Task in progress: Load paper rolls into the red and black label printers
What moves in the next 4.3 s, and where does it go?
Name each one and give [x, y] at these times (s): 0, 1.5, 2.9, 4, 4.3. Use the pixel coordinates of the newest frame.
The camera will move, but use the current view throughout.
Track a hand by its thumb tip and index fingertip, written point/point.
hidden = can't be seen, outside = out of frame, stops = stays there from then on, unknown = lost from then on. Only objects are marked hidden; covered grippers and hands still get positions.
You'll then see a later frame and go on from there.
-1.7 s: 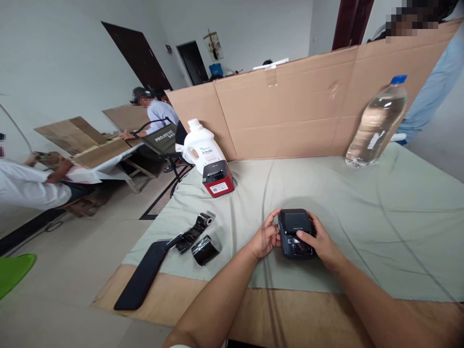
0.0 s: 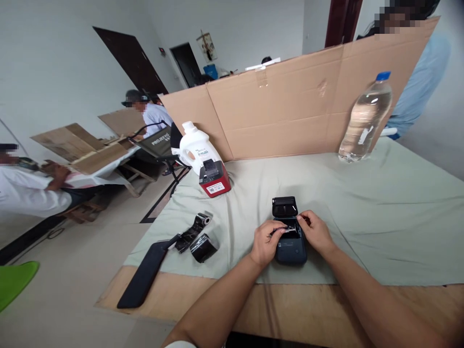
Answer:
crumpled black paper roll: [289, 231] [276, 221] [199, 273] stops
thin black and white paper roll: [185, 242] [185, 242] [183, 244] [180, 228] [288, 229]
left hand: [283, 227]/[287, 229] [281, 232]/[281, 228] [204, 252]/[204, 235] [194, 226]/[200, 221] [281, 229]/[289, 227]
right hand: [299, 216]/[299, 220] [291, 232]/[289, 222] [291, 229]/[288, 224] [297, 222]/[293, 219] [306, 214]/[301, 215]

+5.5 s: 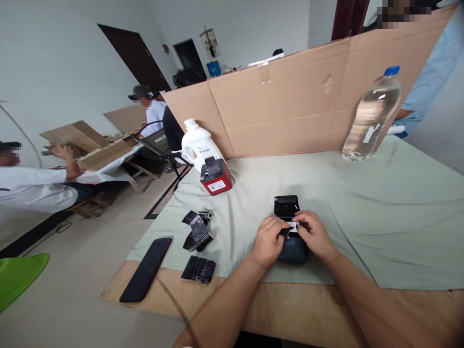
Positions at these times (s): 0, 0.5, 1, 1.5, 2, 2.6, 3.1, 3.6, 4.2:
left hand: [278, 233]/[291, 229] [280, 233]/[294, 231] [279, 239]/[286, 220] [277, 229]/[282, 228] [276, 228]/[284, 224] [278, 224]/[279, 220] [277, 223]/[279, 223] [282, 231]/[288, 228] [286, 245]/[289, 248]
right hand: [299, 225]/[293, 222] [300, 223]/[295, 223] [300, 224]/[295, 221] [298, 231]/[294, 222] [297, 230]/[295, 224] [296, 232]/[295, 226] [294, 230]/[294, 225] [296, 230]/[293, 228] [303, 215]/[298, 204]

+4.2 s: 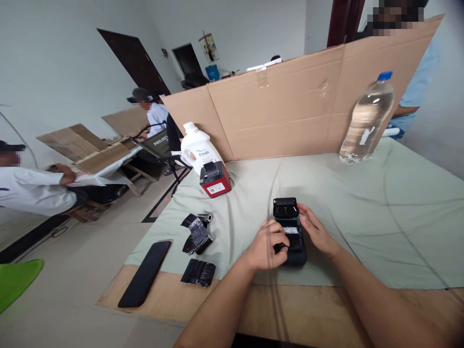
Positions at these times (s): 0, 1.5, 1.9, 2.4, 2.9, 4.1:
black label printer: [291, 242] [281, 229] [282, 222] [324, 198] [360, 178] [360, 178]
red label printer: [215, 180] [215, 180] [215, 180] [215, 180] [215, 180] [288, 214]
left hand: [285, 247]/[289, 249] [277, 223]/[266, 210] [273, 216]/[265, 208] [284, 228]/[280, 226] [269, 207]/[264, 204] [308, 236]/[282, 215]
right hand: [302, 216]/[297, 205] [297, 221]/[294, 209] [289, 225]/[291, 212] unknown

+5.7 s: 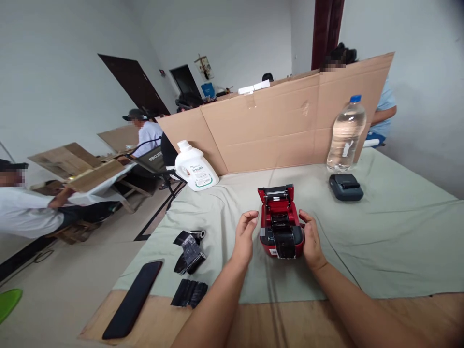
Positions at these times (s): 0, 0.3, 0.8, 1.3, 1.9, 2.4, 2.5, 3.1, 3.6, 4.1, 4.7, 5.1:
thick black paper roll: [194, 261] [194, 261] [194, 261] [194, 261] [194, 262] [224, 274] [244, 282] [280, 227] [283, 227] hidden hidden hidden
black paper roll with white core: [280, 222] [281, 223] [275, 216] [178, 248] stops
left hand: [257, 219]/[258, 214] [284, 222]/[287, 219] [277, 225]/[276, 214] [187, 249]/[187, 247] [199, 249]/[196, 244] [225, 272]/[233, 264] [246, 280]/[255, 271] [285, 221]/[288, 219] [284, 214]/[288, 213] [271, 221]/[274, 207] [269, 238]/[270, 226] [269, 240]/[271, 228]
right hand: [308, 224]/[301, 212] [306, 221]/[301, 215] [305, 220]/[298, 216] [305, 219]/[297, 216] [303, 219]/[297, 216] [303, 218]/[296, 216] [303, 218]/[296, 216] [303, 219]/[299, 216] [293, 238]/[286, 234] [291, 238]/[286, 233] [288, 234]/[289, 224] [291, 236]/[290, 226]

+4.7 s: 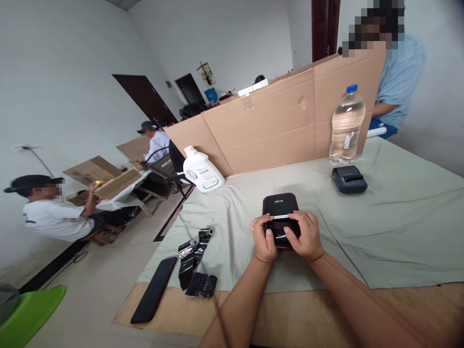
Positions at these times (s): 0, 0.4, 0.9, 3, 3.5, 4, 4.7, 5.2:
black label printer: [349, 180] [349, 180] [349, 180] [349, 180] [349, 180] [349, 180] [345, 178] [275, 224]
red label printer: [281, 220] [282, 221] [281, 224] [228, 192] [215, 196] stops
left hand: [269, 231]/[270, 220] [269, 233]/[271, 223] [254, 223]/[253, 205] [218, 190]/[221, 189] [206, 169]/[206, 175] [287, 170]/[285, 174] [273, 227]/[271, 226] [261, 224]/[260, 211]
right hand: [287, 227]/[288, 218] [289, 229]/[288, 219] [297, 226]/[295, 211] [286, 227]/[284, 221] [285, 229]/[285, 224] unknown

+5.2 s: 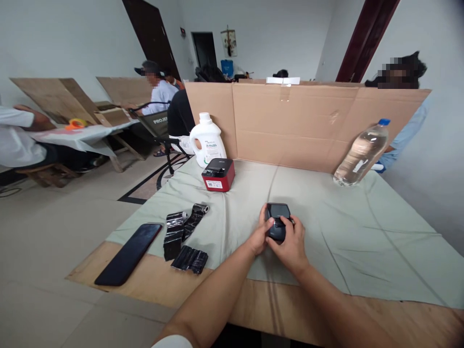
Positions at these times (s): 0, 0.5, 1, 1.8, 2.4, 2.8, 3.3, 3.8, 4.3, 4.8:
black label printer: [278, 220] [283, 226] [283, 226] [288, 228] [285, 242] stops
thin black and white paper roll: hidden hidden hidden [284, 234] [284, 234] [284, 234] [286, 234] [284, 233] [197, 226] [173, 254]
left hand: [274, 217]/[267, 204] [283, 232]/[271, 205] [273, 221]/[273, 206] [277, 219]/[276, 209] [275, 218]/[279, 221] [272, 222]/[273, 222] [291, 244]/[290, 227] [279, 232]/[285, 225] [197, 228]/[199, 220] [186, 274]/[195, 251]
right hand: [272, 235]/[281, 219] [290, 221]/[289, 211] [288, 224]/[288, 212] [297, 219]/[292, 214] [294, 218]/[294, 228] [290, 224]/[287, 220] [293, 218]/[294, 218] stops

